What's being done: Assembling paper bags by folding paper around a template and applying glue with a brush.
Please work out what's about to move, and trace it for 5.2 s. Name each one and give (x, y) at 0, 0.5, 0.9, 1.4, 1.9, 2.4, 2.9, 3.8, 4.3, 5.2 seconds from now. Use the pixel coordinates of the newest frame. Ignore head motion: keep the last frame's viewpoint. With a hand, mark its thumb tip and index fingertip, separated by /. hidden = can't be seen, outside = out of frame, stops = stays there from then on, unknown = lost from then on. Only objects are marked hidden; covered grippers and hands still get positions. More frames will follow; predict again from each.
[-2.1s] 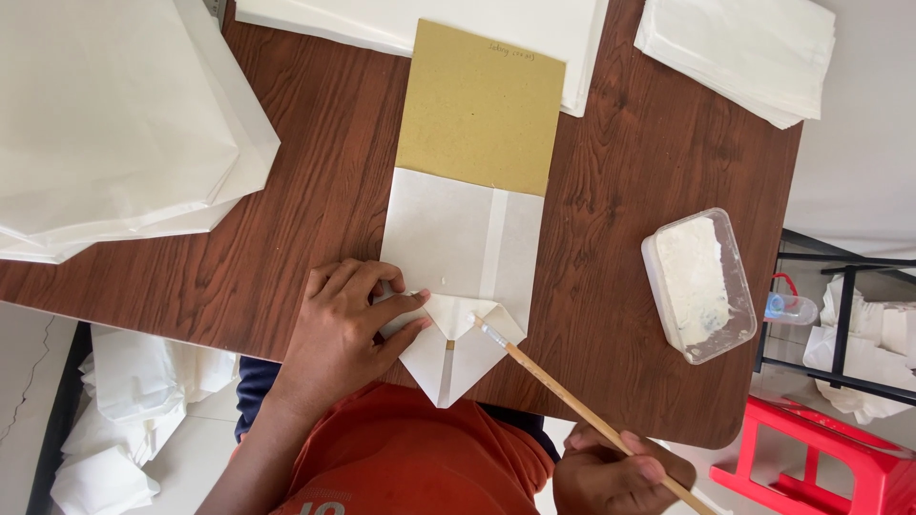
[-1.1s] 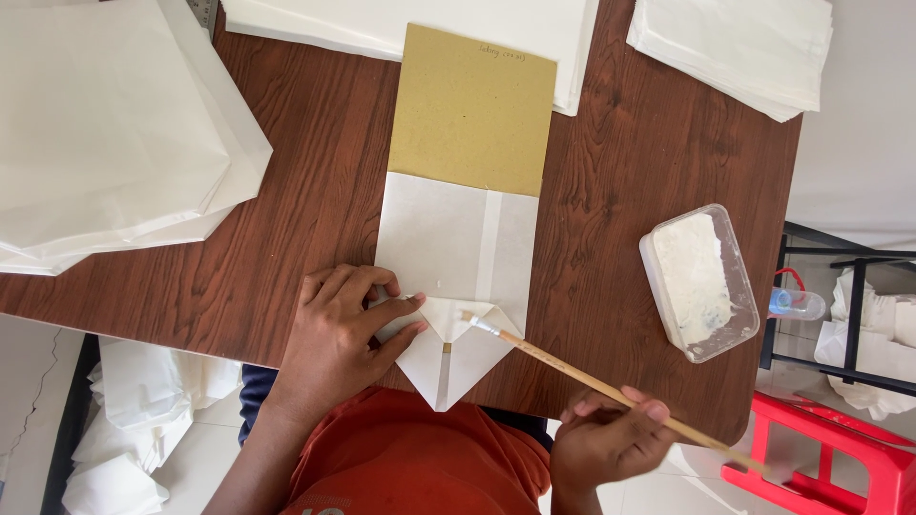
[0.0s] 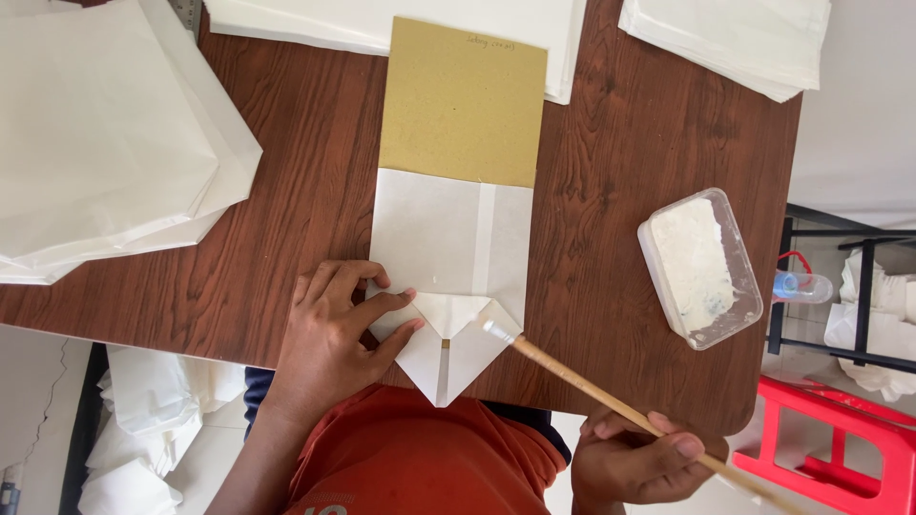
wooden glue brush: (635, 416) (798, 372) (806, 292) (729, 277) stops
left hand: (418, 318)/(407, 300) (438, 323)/(415, 301) (438, 324)/(409, 297) (453, 323)/(422, 293) (400, 311)/(412, 292) (402, 346)/(415, 300) (418, 353)/(418, 363) (421, 373)/(414, 361) (427, 363)/(417, 363) (425, 338)/(423, 335)
right hand: (689, 436)/(659, 418) (832, 395)/(776, 385) (852, 277)/(800, 287) (778, 268)/(767, 283) (481, 414)/(490, 401) (454, 373)/(454, 377) (481, 369)/(471, 357) (461, 380)/(456, 385) (477, 366)/(478, 367) (469, 343)/(470, 346)

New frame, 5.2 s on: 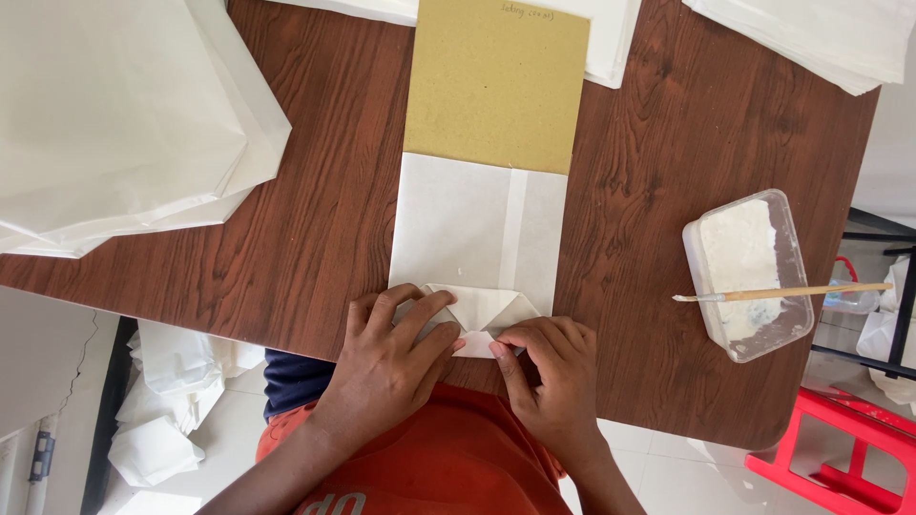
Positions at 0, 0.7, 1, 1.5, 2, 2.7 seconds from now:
left hand: (453, 336)/(450, 333) (459, 324)/(435, 331) (459, 313)/(431, 332) (460, 313)/(448, 287) (467, 369)/(448, 349) (447, 386)/(446, 360)
right hand: (497, 344)/(497, 347) (488, 327)/(490, 334) (477, 323)/(497, 330) (474, 317)/(498, 283) (487, 362)/(498, 345) (510, 360)/(550, 325)

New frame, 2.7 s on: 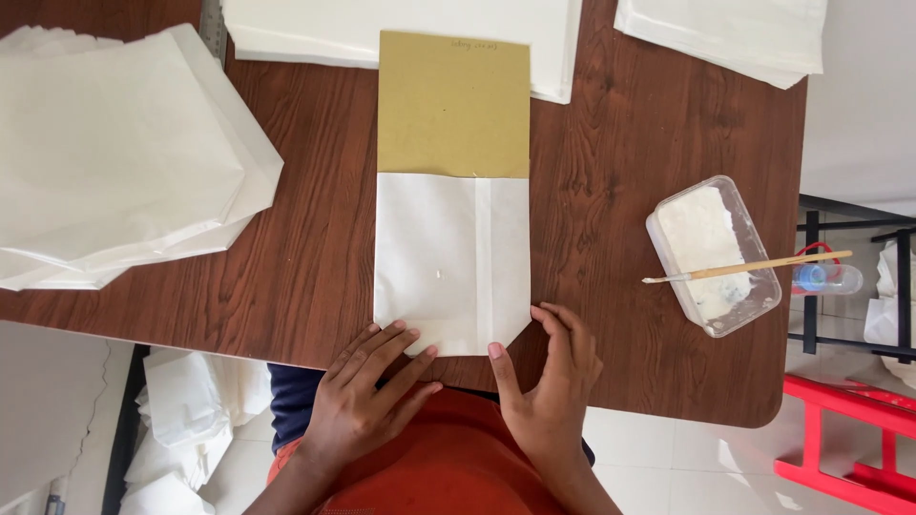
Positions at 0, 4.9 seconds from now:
white folded paper bag: (452, 265) (80, 137)
left hand: (439, 378)/(435, 351) (458, 11)/(466, 0)

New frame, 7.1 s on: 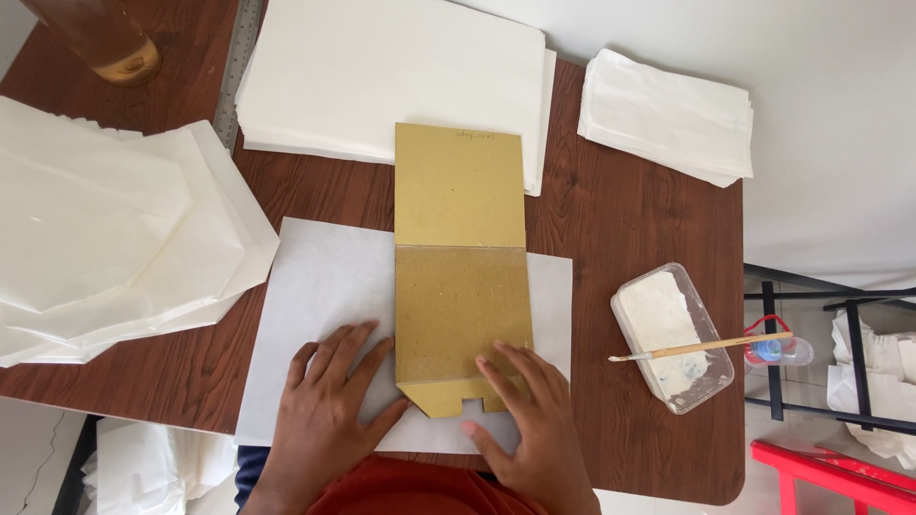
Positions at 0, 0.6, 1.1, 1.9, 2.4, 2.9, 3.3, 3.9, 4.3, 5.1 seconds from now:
yellow cardboard template: (461, 265) (472, 265) (473, 259) (479, 259) (478, 259) (495, 247) stops
white paper sheet: (386, 340) (386, 340) (386, 340) (386, 340) (386, 340) (386, 340) (386, 340) (386, 340) (386, 340) (425, 347)
left hand: (407, 397)/(387, 340) (389, 371)/(388, 321) (395, 380)/(382, 319) (398, 379)/(385, 318) (399, 379)/(387, 319) (398, 376)/(386, 316) (400, 375)/(386, 315) (398, 376)/(386, 316) (367, 372)/(354, 340) (406, 480)/(408, 434)
right hand: (464, 423)/(478, 361) (471, 410)/(491, 377) (479, 408)/(493, 372) (479, 411)/(493, 382) (484, 411)/(493, 382) (489, 408)/(480, 366) (488, 408)/(478, 369) (485, 409)/(477, 370) (485, 412)/(480, 370) (484, 416)/(486, 368)

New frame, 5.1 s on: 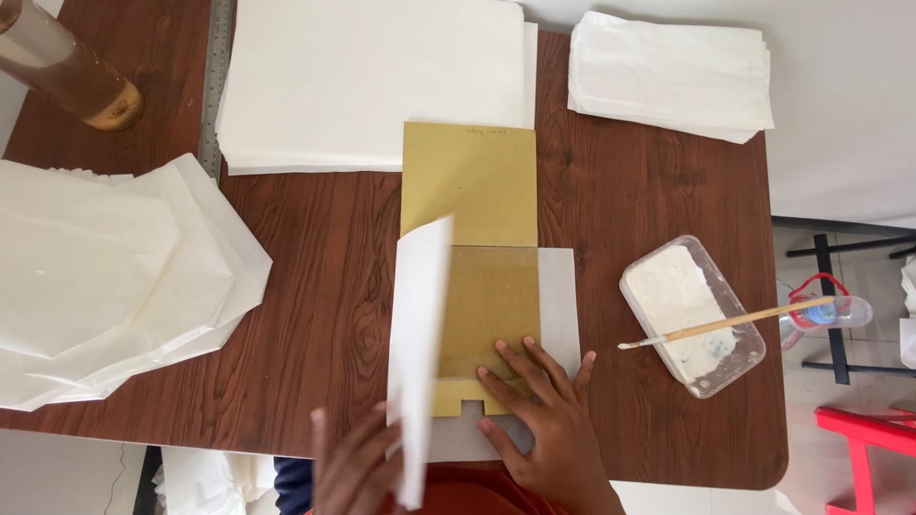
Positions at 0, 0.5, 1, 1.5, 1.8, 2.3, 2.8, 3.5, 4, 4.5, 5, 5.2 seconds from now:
wooden glue brush: (727, 322) (727, 322) (727, 322) (727, 322) (727, 322) (727, 322) (727, 322) (727, 322) (727, 322) (722, 321) (891, 360) (876, 373)
white paper sheet: (422, 351) (471, 355) stops
left hand: (409, 486)/(409, 440) (488, 470)/(488, 437) (455, 400)/(461, 311) (460, 413)/(465, 314) (459, 415)/(466, 321) (462, 314)/(487, 257) (467, 312)/(490, 252) (467, 311)/(489, 252) (485, 366)/(496, 264) (486, 363)/(514, 260) (481, 355)/(510, 256) (480, 354)/(509, 256)
right hand: (483, 417)/(480, 368) (522, 398)/(505, 361) (542, 405)/(510, 358) (541, 411)/(517, 355) (541, 408)/(509, 360) (511, 400)/(501, 369) (452, 432)/(430, 391) outside/(381, 462) (672, 417)/(654, 400) (789, 282)/(762, 308) outside outside/(900, 383)

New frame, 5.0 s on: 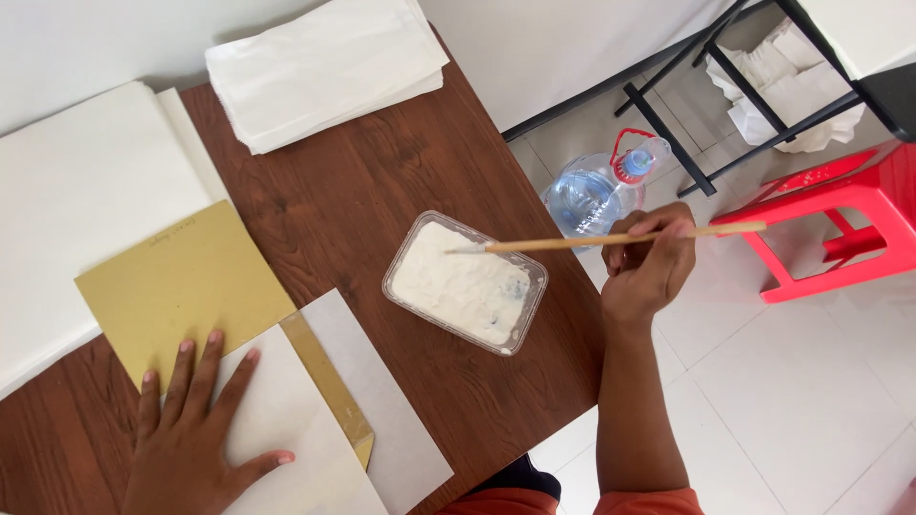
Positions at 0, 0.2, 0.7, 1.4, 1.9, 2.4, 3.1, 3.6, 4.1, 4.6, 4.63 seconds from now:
wooden glue brush: (605, 239) (603, 257) (595, 261) (483, 258) (358, 289) (347, 415) (359, 320) (352, 386) (360, 391) (375, 400) (369, 397)
left hand: (295, 458)/(250, 353) (295, 456)/(251, 352) (296, 462)/(251, 352) (331, 430)/(257, 364) (315, 466)/(244, 365) (338, 453)/(231, 353) stops
right hand: (679, 224)/(634, 236) (666, 250)/(620, 257) (662, 251)/(618, 260) (565, 189)/(535, 227) (398, 268)/(385, 276) (345, 441)/(365, 397) (372, 298)/(385, 308) (364, 406)/(369, 369) (369, 401)/(369, 376) (377, 401)/(387, 382) (375, 401)/(386, 380)

